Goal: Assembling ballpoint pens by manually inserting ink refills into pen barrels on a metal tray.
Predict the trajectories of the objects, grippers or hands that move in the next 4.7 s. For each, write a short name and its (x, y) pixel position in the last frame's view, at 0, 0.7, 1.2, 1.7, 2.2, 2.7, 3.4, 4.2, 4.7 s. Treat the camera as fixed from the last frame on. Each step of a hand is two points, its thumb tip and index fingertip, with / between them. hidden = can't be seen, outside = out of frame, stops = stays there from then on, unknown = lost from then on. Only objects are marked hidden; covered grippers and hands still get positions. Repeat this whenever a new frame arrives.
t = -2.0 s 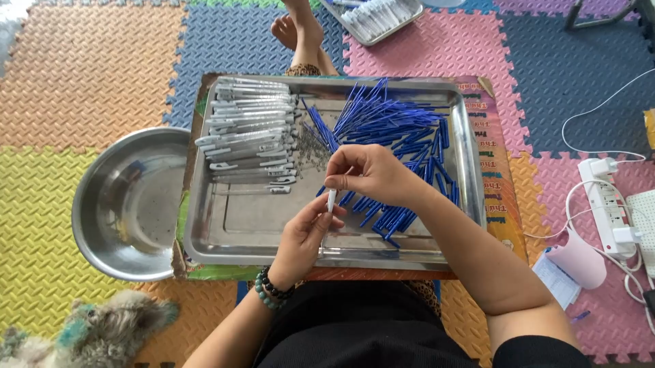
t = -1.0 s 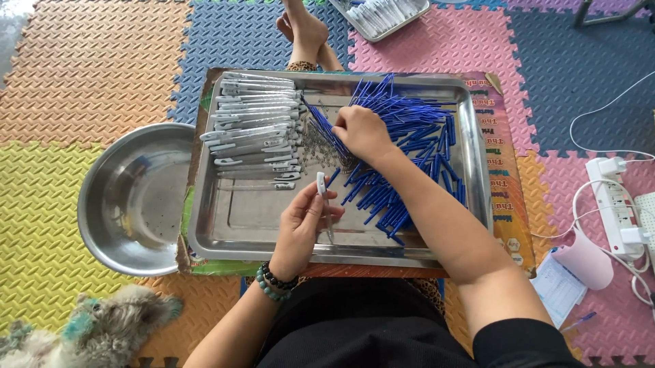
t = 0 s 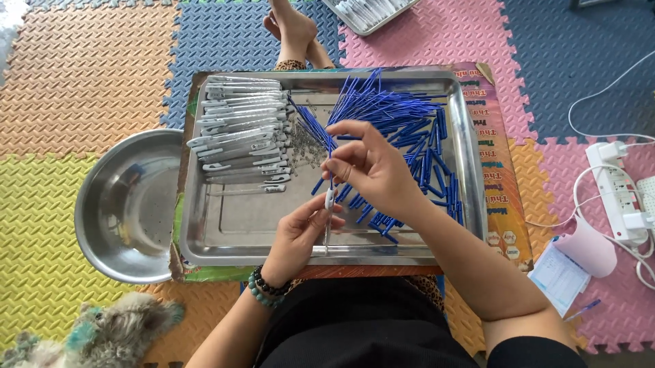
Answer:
white and clear pen barrel: (329, 219) (308, 204) (318, 209) (326, 216) (326, 216) (330, 205) (318, 202) hidden hidden
white and clear pen barrel: (253, 190) (253, 190) (253, 190) (253, 190) (253, 190) (253, 190) (253, 190) (253, 190) (276, 194)
thin blue ink refill: (331, 168) (309, 209) (319, 212) hidden hidden hidden hidden hidden hidden
blue pen plunger: hidden (330, 165) (338, 161) (342, 174) (336, 179) (340, 169) (324, 166) hidden hidden
left hand: (325, 213)/(334, 190) (300, 201)/(304, 179) (311, 204)/(313, 180) (324, 211)/(329, 186) (324, 210)/(329, 187) (332, 216)/(334, 193) (320, 218)/(323, 198) (184, 194)/(184, 185) (274, 202)/(281, 188)
right hand: (329, 166)/(327, 132) (319, 178)/(322, 177) (343, 158)/(334, 156) (340, 170)/(329, 158) (339, 170)/(330, 162) (345, 159)/(337, 159) (343, 158)/(337, 159) (357, 185)/(361, 183) (362, 174)/(365, 173)

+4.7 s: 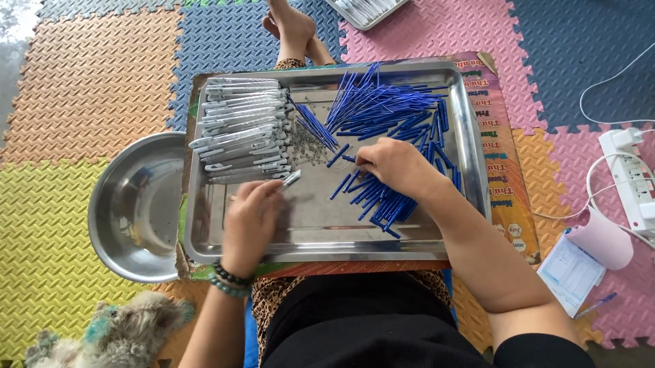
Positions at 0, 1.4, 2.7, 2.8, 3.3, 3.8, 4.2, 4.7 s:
white and clear pen barrel: (276, 190) (322, 204) (325, 197) (324, 188) (342, 178) (344, 183) (336, 177) (334, 181)
thin blue ink refill: hidden hidden (334, 128) (344, 119) (369, 117) (358, 141) (335, 180) (333, 184)
blue pen plunger: hidden hidden hidden hidden hidden hidden (360, 161) (357, 138)
left hand: (276, 198)/(282, 184) (329, 213)/(326, 189) (330, 209)/(331, 191) (328, 199)/(329, 179) (347, 186)/(348, 167) (350, 189)/(351, 170) (341, 180)/(341, 162) (338, 182)/(339, 159)
right hand: (363, 168)/(366, 168) (339, 166)/(333, 157) (332, 140)/(326, 127) (341, 141)/(332, 124) (359, 134)/(359, 125) (362, 142)/(351, 135) (365, 161)/(364, 158) (369, 135)/(365, 132)

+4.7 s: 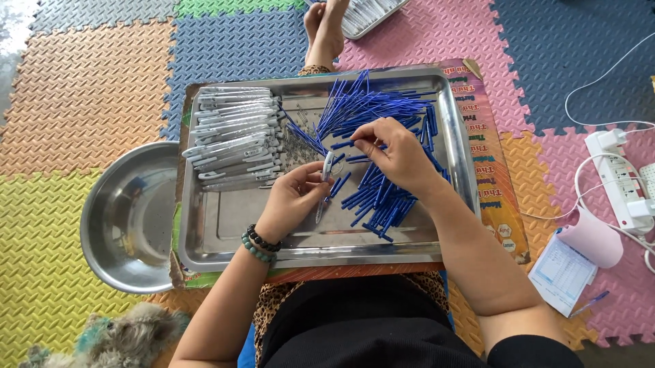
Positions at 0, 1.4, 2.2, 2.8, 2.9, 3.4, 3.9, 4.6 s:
white and clear pen barrel: (323, 186) (330, 193) (281, 176) (156, 230) (155, 229) (151, 223) stops
white and clear pen barrel: hidden hidden hidden hidden hidden (263, 166) (332, 175) (327, 176)
blue pen plunger: (345, 144) (344, 159) hidden hidden hidden hidden hidden hidden
left hand: (329, 187)/(329, 165) (338, 195)/(341, 173) (292, 175)/(291, 152) (140, 183)/(140, 172) (196, 176)/(199, 167) (262, 171)/(267, 161) (336, 179)/(335, 168) (331, 181)/(330, 168)
right hand: (357, 140)/(353, 138) (343, 157)/(343, 154) (356, 148)/(360, 143) (341, 160)/(342, 156) (340, 162)/(345, 158) (347, 148)/(339, 143) (348, 139)/(352, 130) (354, 154)/(355, 150)

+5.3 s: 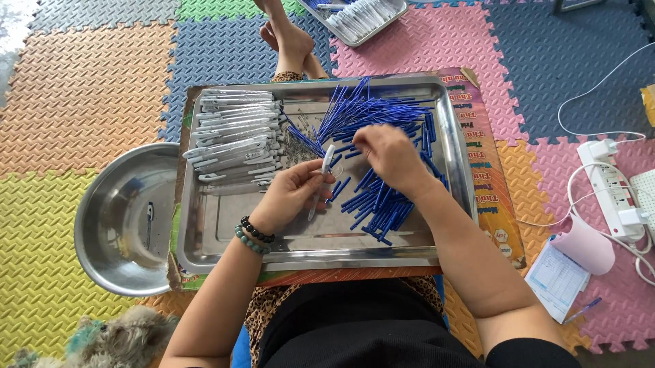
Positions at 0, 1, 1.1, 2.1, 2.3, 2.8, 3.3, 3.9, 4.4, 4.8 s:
white and clear pen barrel: (321, 180) (332, 197) (332, 197) (321, 179) (321, 183) (325, 190) (327, 191) (329, 192) (330, 192) (296, 174)
thin blue ink refill: hidden (354, 158) (353, 161) (321, 183) (321, 187) (324, 193) hidden hidden hidden hidden
blue pen plunger: hidden hidden hidden (358, 156) (345, 148) (348, 149) (353, 148) (346, 152) (344, 157) (308, 140)
left hand: (322, 178)/(329, 163) (332, 197)/(342, 179) (332, 197)/(343, 180) (321, 177)/(328, 154) (321, 179)/(329, 157) (326, 185)/(336, 165) (328, 190)/(339, 168) (329, 189)/(340, 166) (331, 191)/(340, 167) (299, 172)/(303, 148)
right hand: (354, 147)/(353, 143) (353, 150)/(346, 149) (357, 140)/(353, 138) (359, 153)/(361, 149) (355, 139)/(353, 139) (356, 143)/(351, 143) (355, 144)/(356, 131) (350, 146)/(348, 140) (344, 154)/(342, 153) (353, 144)/(353, 141)

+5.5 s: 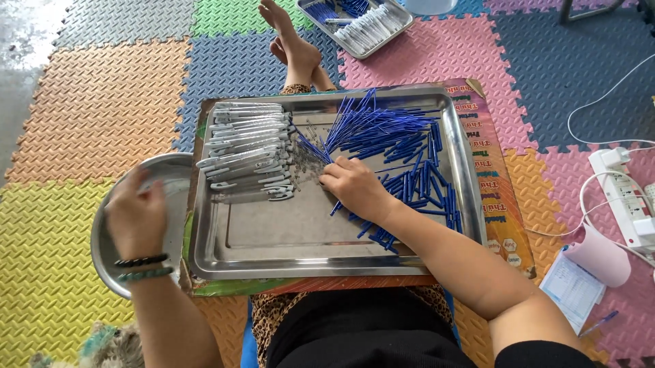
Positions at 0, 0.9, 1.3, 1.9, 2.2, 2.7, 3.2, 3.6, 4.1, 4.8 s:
white and clear pen barrel: hidden (271, 176) (336, 164) (346, 190) (347, 192) (345, 188) (325, 170) (319, 169) (337, 188) (344, 190)
thin blue ink refill: hidden hidden hidden hidden hidden hidden hidden (342, 157) (370, 117) (359, 130)
left hand: (161, 187)/(146, 168) (274, 183)/(278, 169) (335, 169)/(337, 128) (346, 190)/(349, 157) (346, 191)/(347, 158) (347, 190)/(348, 158) (323, 168)/(319, 132) (318, 163)/(313, 131) (337, 180)/(344, 151) (342, 186)/(352, 159)
right hand: (328, 178)/(323, 178) (339, 178)/(333, 174) (359, 156)/(356, 151) (351, 155)/(356, 145) (351, 156)/(353, 146) (351, 156)/(353, 152) (362, 148)/(359, 145) (342, 167)/(347, 163) (365, 127)/(365, 129) (357, 142)/(357, 140)

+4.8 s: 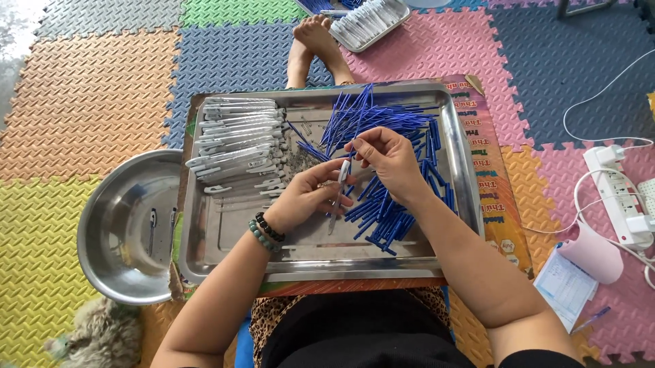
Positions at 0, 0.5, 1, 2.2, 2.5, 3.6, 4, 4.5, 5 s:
thin blue ink refill: (356, 130) (352, 131) (353, 162) (332, 194) (334, 194) hidden hidden hidden hidden
left hand: (338, 187)/(348, 159) (338, 187)/(346, 156) (341, 194)/(350, 162) (330, 181)/(336, 146) (333, 183)/(341, 148) (344, 193)/(353, 163) (345, 191)/(355, 168) stops
right hand: (354, 142)/(354, 140) (343, 158)/(344, 155) (355, 154)/(352, 121) (354, 154)/(352, 149) (350, 161)/(350, 151) (356, 151)/(359, 126) (351, 154)/(354, 128) (352, 160)/(350, 125) (359, 148)/(359, 128)

